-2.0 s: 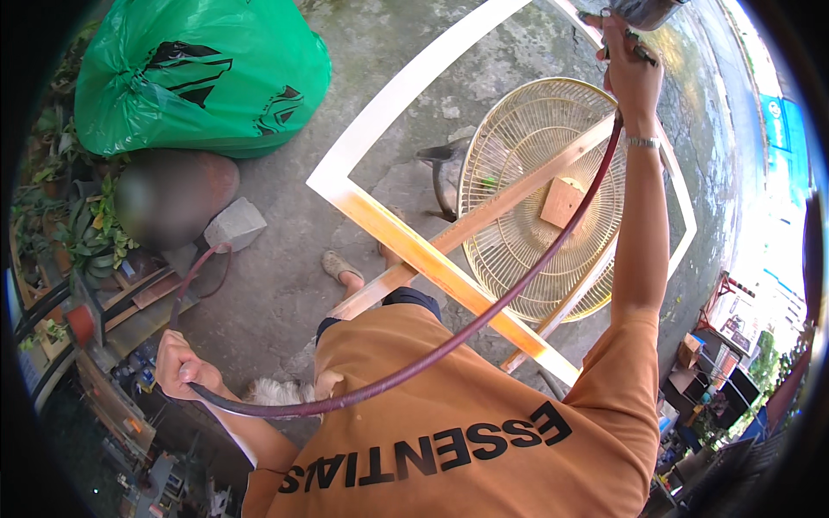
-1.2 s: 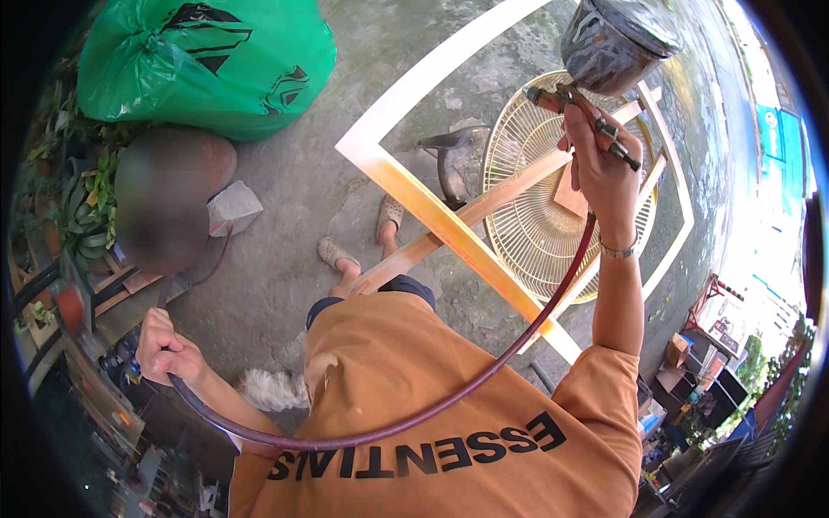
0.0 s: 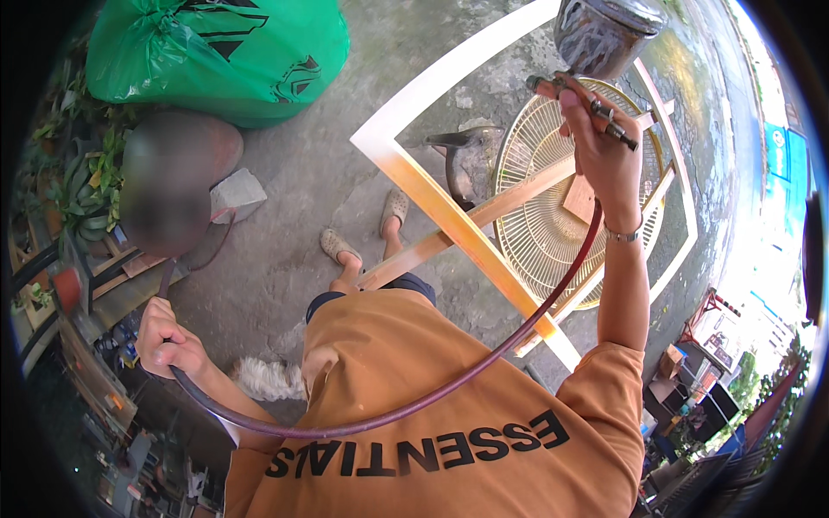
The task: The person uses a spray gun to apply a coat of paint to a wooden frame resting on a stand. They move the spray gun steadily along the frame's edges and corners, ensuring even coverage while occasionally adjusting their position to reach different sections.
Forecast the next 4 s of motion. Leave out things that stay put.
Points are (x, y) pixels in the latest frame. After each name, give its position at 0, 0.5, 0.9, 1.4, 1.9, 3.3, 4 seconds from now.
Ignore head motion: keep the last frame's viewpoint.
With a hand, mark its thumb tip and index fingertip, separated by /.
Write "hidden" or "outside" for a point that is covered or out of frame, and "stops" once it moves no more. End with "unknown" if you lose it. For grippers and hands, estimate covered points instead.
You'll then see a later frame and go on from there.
metal spray gun with paint cup: (586, 80) (629, 32) (658, 24) (628, 90) (583, 340) (569, 447) (568, 449)
red air hose: (421, 403) (464, 340) (487, 286) (416, 380) (360, 446) (458, 412) (452, 413)
rectangular wooden frame: (544, 168) (544, 168) (544, 168) (544, 168) (544, 168) (584, 196) (571, 190)
long bare wooden slat: (521, 194) (521, 194) (521, 194) (521, 194) (521, 194) (579, 179) (579, 133)
white-stained wooden slat: (593, 278) (593, 278) (593, 278) (593, 278) (593, 278) (585, 235) (558, 207)
left hand: (162, 359)/(175, 336) (180, 341)/(185, 326) (216, 315)/(205, 319) (212, 296)/(203, 304) (294, 288)/(290, 251) (472, 229)/(476, 225) (418, 142)/(462, 156)
right hand: (563, 96)/(557, 85) (612, 36)/(603, 30) (642, 19)/(632, 17) (608, 102)/(595, 93) (537, 353)/(546, 337) (564, 443)/(566, 430) (561, 445)/(564, 432)

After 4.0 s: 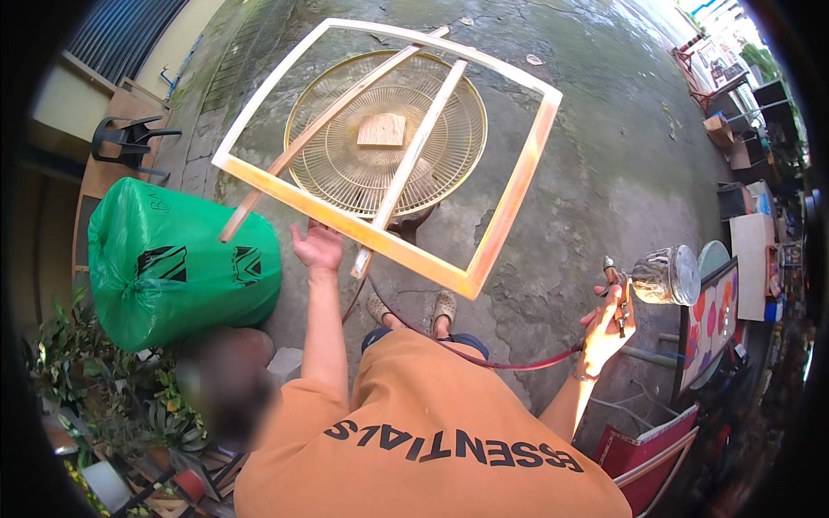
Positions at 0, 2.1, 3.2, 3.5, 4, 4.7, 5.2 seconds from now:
metal spray gun with paint cup: (637, 282) outside (358, 21) (356, 9) (355, 16) (341, 75) (348, 33)
red air hose: (473, 360) (416, 289) (405, 283) (373, 250) (382, 264) (374, 352) (376, 294)
long bare wooden slat: (317, 123) (357, 73) stops
white-stained wooden slat: (412, 155) (336, 154) stops
left hand: (294, 224)/(319, 204) (254, 319)/(250, 336) (188, 318)/(199, 342) (188, 309)/(198, 337) (182, 317)/(196, 344) (172, 329)/(193, 351) (176, 335)/(196, 358)
right hand: (620, 287)/(615, 274) outside/(435, 9) (349, 23)/(351, 35) (345, 13)/(349, 23) (345, 18)/(347, 28) (332, 84)/(341, 92) (339, 43)/(344, 50)

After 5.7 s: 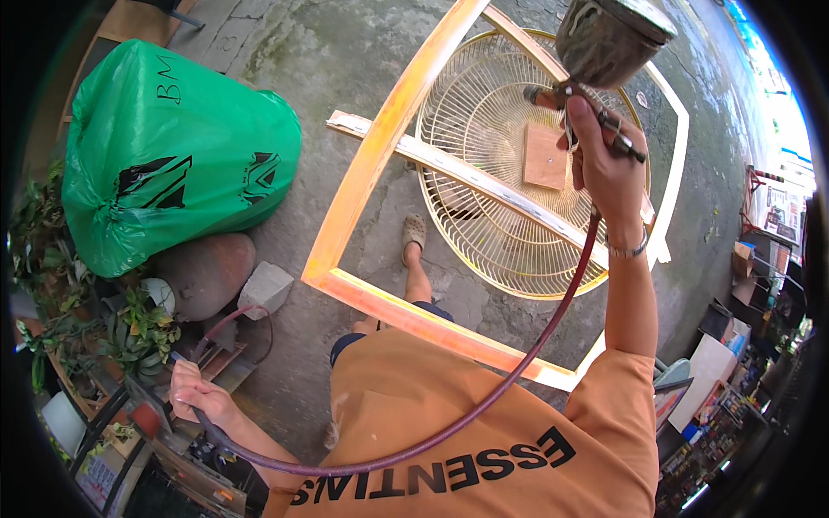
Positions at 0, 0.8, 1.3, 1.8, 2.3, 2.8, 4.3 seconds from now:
metal spray gun with paint cup: (586, 88) (613, 41) (574, 114) (532, 170) (586, 112) (514, 211) (470, 276)
red air hose: (460, 423) (464, 367) (445, 419) (426, 464) (429, 439) (406, 476) (378, 481)
right hand: (573, 103)/(558, 102) (592, 42)/(577, 45) (556, 129)/(547, 123) (511, 199)/(505, 191) (560, 125)/(549, 118) (496, 239)/(493, 223) (450, 313)/(456, 300)

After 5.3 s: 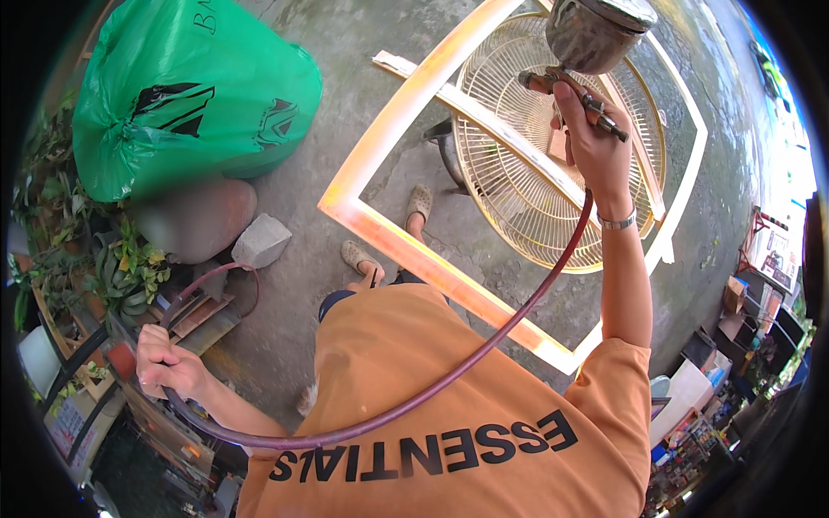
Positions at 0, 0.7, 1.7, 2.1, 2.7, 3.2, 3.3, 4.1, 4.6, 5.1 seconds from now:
metal spray gun with paint cup: (576, 75) (620, 21) (644, 18) (642, 5) (638, 4) (628, 46) (623, 55) (646, 54) (592, 127) (595, 91)
red air hose: (421, 398) (463, 330) (480, 332) (478, 289) (485, 310) (452, 390) (441, 405) (460, 388) (439, 406) (418, 422)
left hand: (144, 381)/(170, 360) (156, 364)/(179, 349) (162, 332)/(186, 329) (182, 330)/(197, 332) (174, 328)/(196, 332) (147, 347)/(177, 335) (145, 349)/(176, 336) (154, 364)/(183, 348) unknown
right hand: (557, 89)/(550, 84) (605, 21)/(593, 23) (634, 14)/(615, 17) outside outside/(615, 2) (614, 49)/(599, 61) (609, 64)/(593, 70) (626, 55)/(611, 69) (566, 142)/(560, 137) (568, 104)/(559, 100)

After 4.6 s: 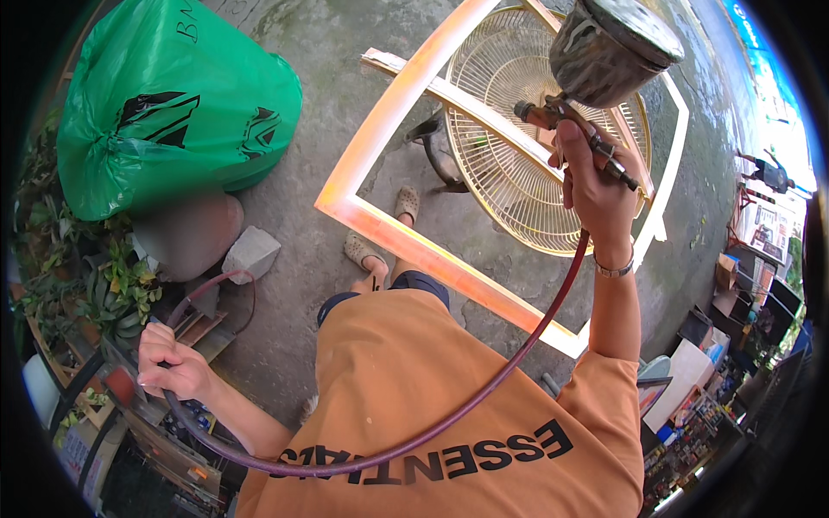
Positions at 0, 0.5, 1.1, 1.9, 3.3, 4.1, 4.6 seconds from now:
metal spray gun with paint cup: (583, 110) (583, 77) (559, 136) (498, 193) (578, 46) outside outside
red air hose: (453, 401) (433, 419) (412, 443) (394, 457) (429, 392) (453, 284) (456, 345)
right hand: (560, 125)/(552, 123) (559, 90)/(549, 87) (535, 158)/(527, 152) (472, 234)/(470, 219) (561, 49)/(547, 62) outside outside/(587, 17)

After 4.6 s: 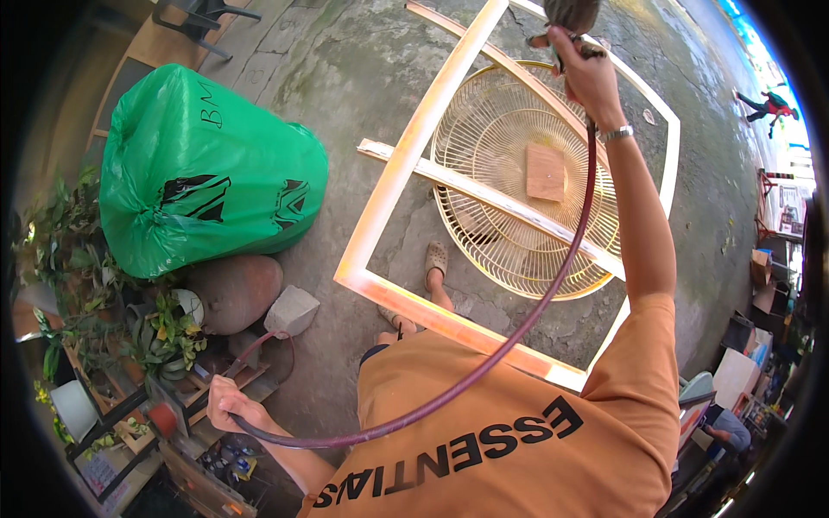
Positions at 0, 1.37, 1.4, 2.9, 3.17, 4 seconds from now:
metal spray gun with paint cup: (567, 32) (551, 507) (553, 504) (588, 438) (573, 437) (631, 446)
red air hose: (460, 386) (442, 456) (444, 455) (471, 442) (469, 448) (452, 404)
rectangular wooden frame: (521, 179) (544, 193) (544, 187) (535, 163) (541, 167) (529, 166)
round fan grille turntable: (539, 176) (555, 191) (554, 183) (542, 157) (542, 157) (549, 171)
long bare wooden slat: (549, 98) (602, 162) (602, 153) (586, 178) (577, 186) (590, 221)
white-stained wooden slat: (492, 198) (562, 262) (563, 253) (510, 193) (499, 177) (528, 357)
left hand: (221, 399)/(239, 401) (522, 362)/(525, 351) (539, 350)/(541, 336) (441, 201)/(443, 203) (430, 167)/(428, 169) (496, 413)/(488, 415)
right hand: (550, 34)/(550, 60) (545, 499)/(550, 488) (547, 498)/(551, 486) (566, 436)/(572, 423) (545, 443)/(552, 423) (592, 464)/(606, 422)

